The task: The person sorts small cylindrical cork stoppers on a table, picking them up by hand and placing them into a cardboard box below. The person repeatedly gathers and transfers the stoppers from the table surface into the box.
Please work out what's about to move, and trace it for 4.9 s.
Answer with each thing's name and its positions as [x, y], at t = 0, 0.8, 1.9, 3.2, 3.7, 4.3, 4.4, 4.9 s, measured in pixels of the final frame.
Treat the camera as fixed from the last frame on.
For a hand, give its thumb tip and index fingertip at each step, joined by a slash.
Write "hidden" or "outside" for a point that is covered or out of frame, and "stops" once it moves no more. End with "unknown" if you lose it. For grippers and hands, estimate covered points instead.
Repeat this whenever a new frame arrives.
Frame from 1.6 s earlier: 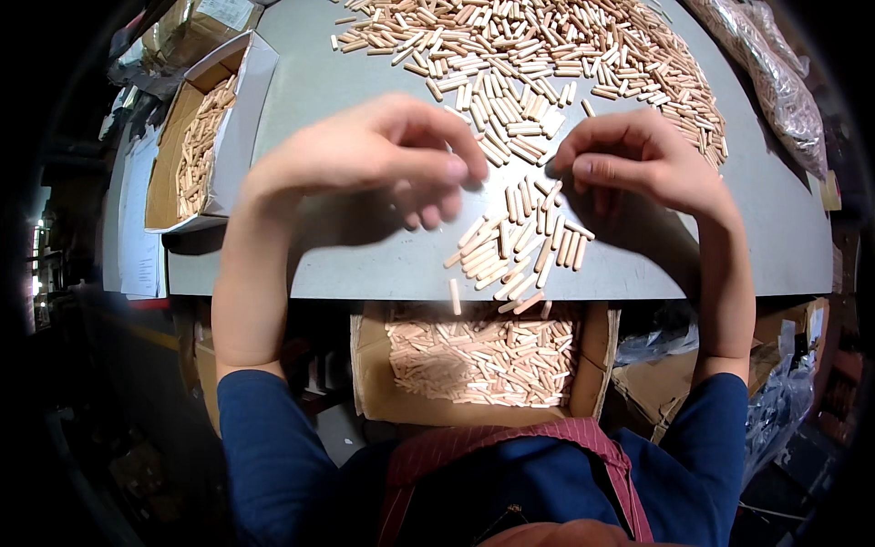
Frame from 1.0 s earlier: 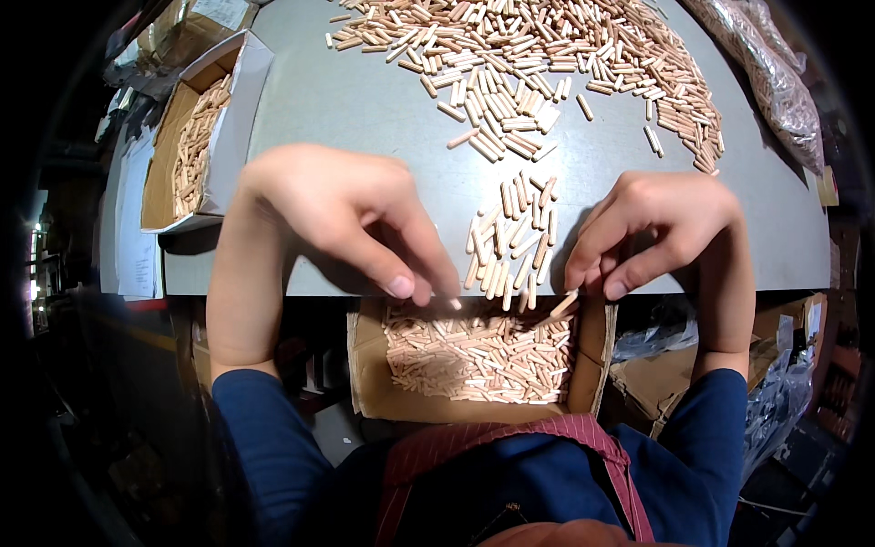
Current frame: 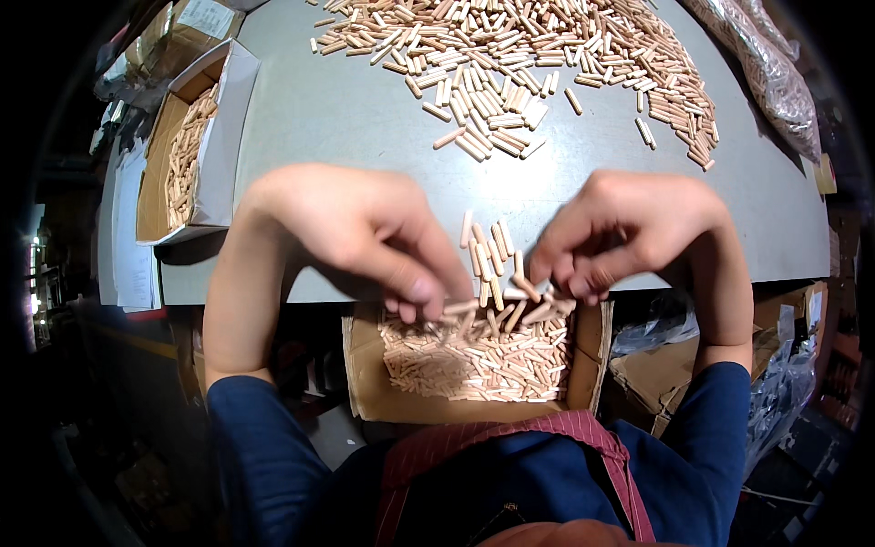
bunch of small cork stoppers: [498, 280] [491, 252] [491, 252] hidden hidden hidden hidden hidden
bunch of small cork stoppers: [489, 115] [491, 134] [498, 204] [501, 231] [498, 311] hidden hidden hidden
bunch of small cork stoppers: hidden hidden hidden hidden hidden [484, 73] [484, 83] [486, 103]
left hand: [431, 295]/[464, 294] [447, 104]/[455, 95] [457, 147]/[469, 156] [462, 225]/[472, 244] [474, 294]/[489, 296] [435, 97]/[420, 39] [454, 117]/[443, 45] [437, 117]/[472, 72]
right hand: [582, 280]/[544, 278] [552, 119]/[525, 98] [558, 163]/[544, 169] [574, 220]/[552, 221] [558, 284]/[526, 278] [551, 98]/[543, 49] [532, 120]/[522, 63] [545, 142]/[514, 109]

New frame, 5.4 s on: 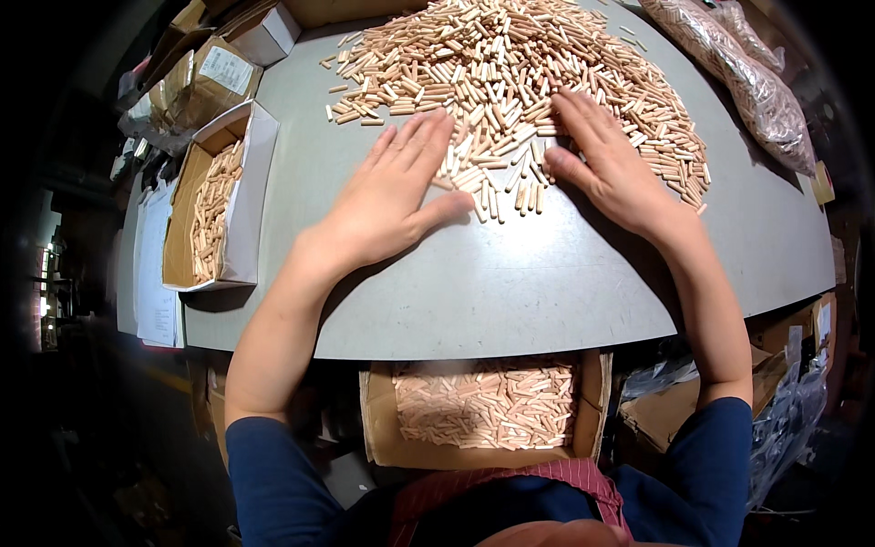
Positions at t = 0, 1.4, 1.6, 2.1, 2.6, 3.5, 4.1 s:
bunch of small cork stoppers: [498, 167] [527, 222] [527, 222] [529, 229] [506, 240] [516, 233] [512, 242]
left hand: [465, 202]/[448, 119] [502, 278]/[510, 173] [504, 286]/[518, 187] [497, 265]/[517, 186] [424, 172]/[457, 136] [427, 203]/[440, 215] [430, 201]/[441, 215]
right hand: [549, 153]/[563, 97] [612, 142]/[602, 109] [641, 160]/[632, 147] [599, 167]/[588, 157] [575, 187]/[552, 182] [609, 199]/[594, 195] [575, 231]/[563, 223]

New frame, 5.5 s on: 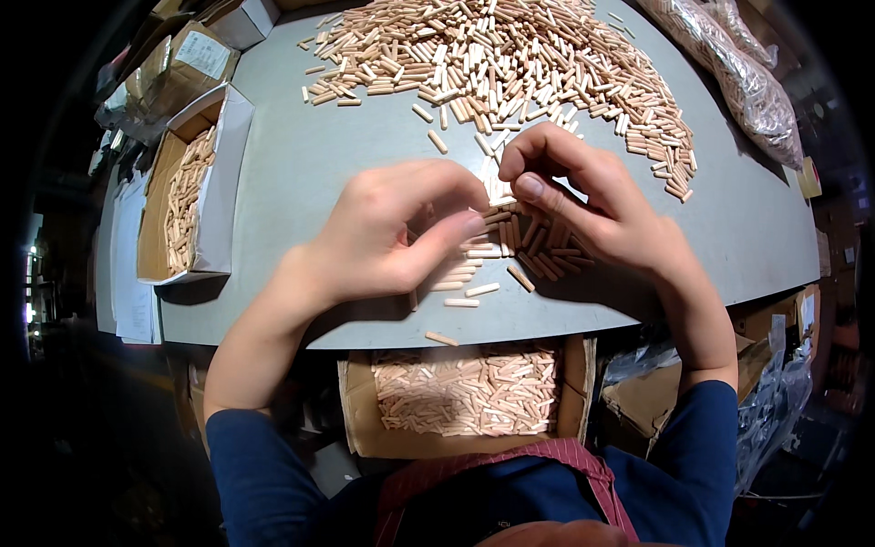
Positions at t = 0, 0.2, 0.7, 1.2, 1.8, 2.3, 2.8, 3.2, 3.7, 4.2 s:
bunch of small cork stoppers: [499, 239] [499, 239] [499, 239] [499, 239] [476, 233] [473, 233] [470, 238] [468, 236] [488, 238] [493, 241]
left hand: [465, 221]/[471, 204] [471, 223]/[472, 208] [190, 87]/[203, 76] [283, 81]/[312, 73] [315, 85]/[354, 81] [366, 99]/[394, 102] [396, 120]/[413, 112] [415, 139]/[426, 130] [447, 230]/[453, 219] [461, 239]/[462, 227]
right hand: [525, 187]/[508, 176] [520, 191]/[504, 181] [563, 125]/[546, 115] [594, 203]/[569, 176] [585, 312]/[555, 292] [554, 224]/[536, 212] [547, 248]/[492, 245] [539, 251]/[492, 243] [549, 237]/[508, 229] [545, 215]/[512, 201]

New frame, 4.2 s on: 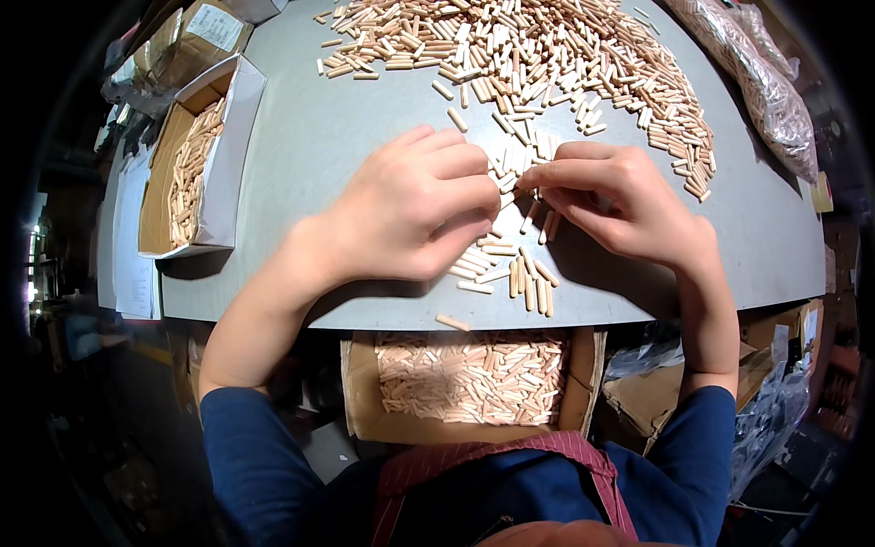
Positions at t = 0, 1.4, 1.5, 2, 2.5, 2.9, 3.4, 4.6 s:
bunch of small cork stoppers: [511, 226] [485, 226] [485, 226] [485, 226] [485, 226] [485, 226] [496, 241] [485, 234]
left hand: [478, 221]/[480, 209] [159, 79]/[153, 73] [168, 73]/[167, 62] [409, 136]/[405, 153] [425, 199]/[422, 223] [404, 243]/[415, 253] [406, 289]/[432, 289] [429, 159]/[449, 157]
right hand: [565, 203]/[533, 186] [576, 169]/[549, 126] [581, 155]/[559, 122] [583, 153]/[567, 142] [579, 185]/[564, 189] [582, 207]/[577, 214] [576, 244]/[572, 246] [573, 163]/[548, 146]

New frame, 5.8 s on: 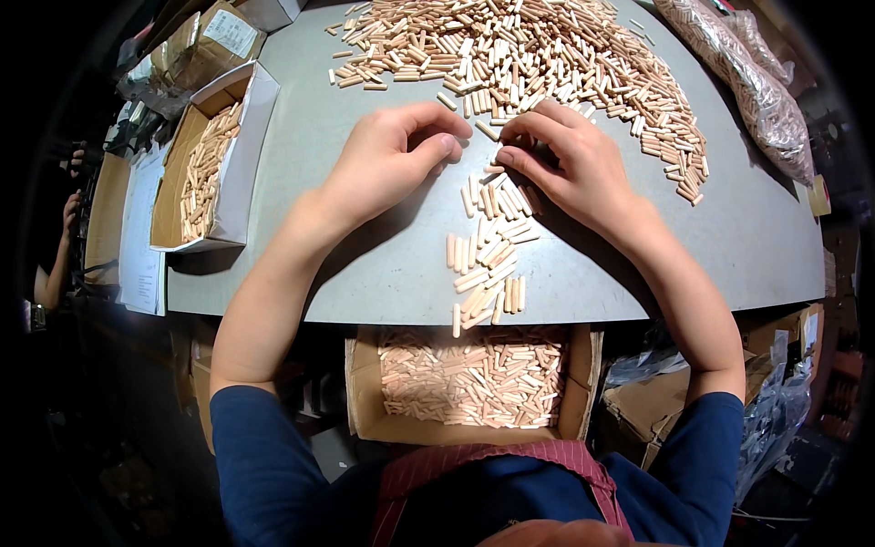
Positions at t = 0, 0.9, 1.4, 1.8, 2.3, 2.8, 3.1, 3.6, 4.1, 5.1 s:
bunch of small cork stoppers: [492, 239] [492, 239] [485, 255] [489, 250] [488, 237] [490, 230] [492, 239] [494, 243] [487, 253] [487, 284]
small cork stopper: hidden hidden hidden hidden [483, 131] [196, 61] hidden hidden hidden hidden
left hand: [453, 142]/[466, 136] [489, 171]/[492, 153] [219, 59]/[231, 46] [220, 62]/[228, 54] [469, 149]/[456, 149] [210, 57]/[216, 48] [279, 43]/[308, 29] [490, 176]/[477, 164] [311, 47]/[310, 49] [330, 48]/[336, 36]
right hand: [510, 153]/[517, 139] [517, 158]/[507, 144] [495, 193]/[460, 176] [529, 258]/[517, 250] [519, 196]/[514, 182] [509, 163]/[483, 149] [515, 159]/[483, 142] [529, 154]/[511, 137] [486, 212]/[456, 184] [547, 158]/[461, 204]

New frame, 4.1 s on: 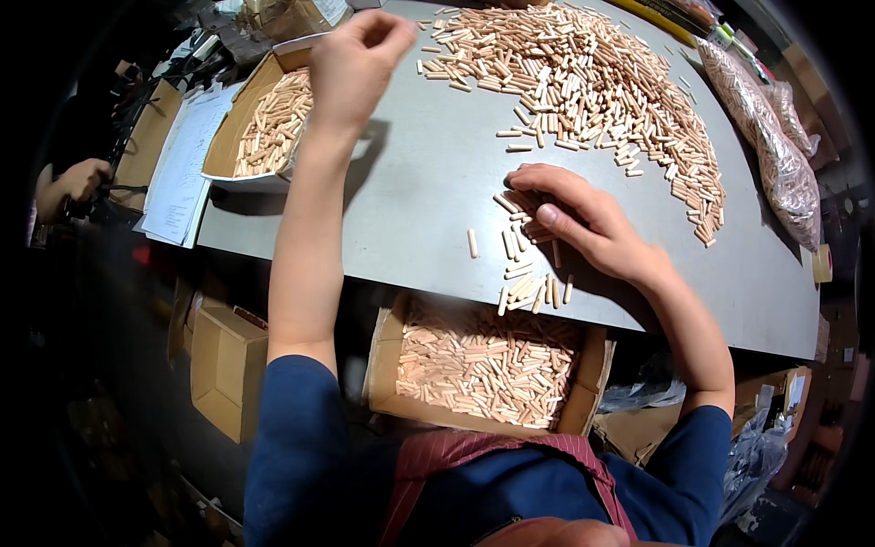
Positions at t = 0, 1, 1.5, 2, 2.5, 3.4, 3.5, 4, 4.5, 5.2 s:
bunch of small cork stoppers: [530, 253] [529, 278] [532, 274] [557, 301] hidden hidden hidden hidden hidden hidden
bunch of small cork stoppers: hidden hidden hidden hidden [573, 124] [549, 171] [549, 171] [546, 173] [531, 169] [520, 167]
left hand: [418, 35]/[413, 36] [436, 41]/[442, 32] [544, 163]/[559, 165] [579, 300]/[606, 281] [579, 100]/[583, 97] [547, 198]/[568, 143] [546, 194]/[564, 136] [543, 218]/[565, 149] [523, 149]/[510, 83] [444, 72]/[453, 50]
right hand: [542, 215]/[519, 187] [607, 179]/[525, 204] [642, 121]/[601, 138] [629, 122]/[591, 142] [582, 160]/[575, 171] [602, 160]/[593, 164] [605, 157]/[597, 162] [617, 152]/[610, 141] [538, 249]/[553, 160] [617, 172]/[612, 135]

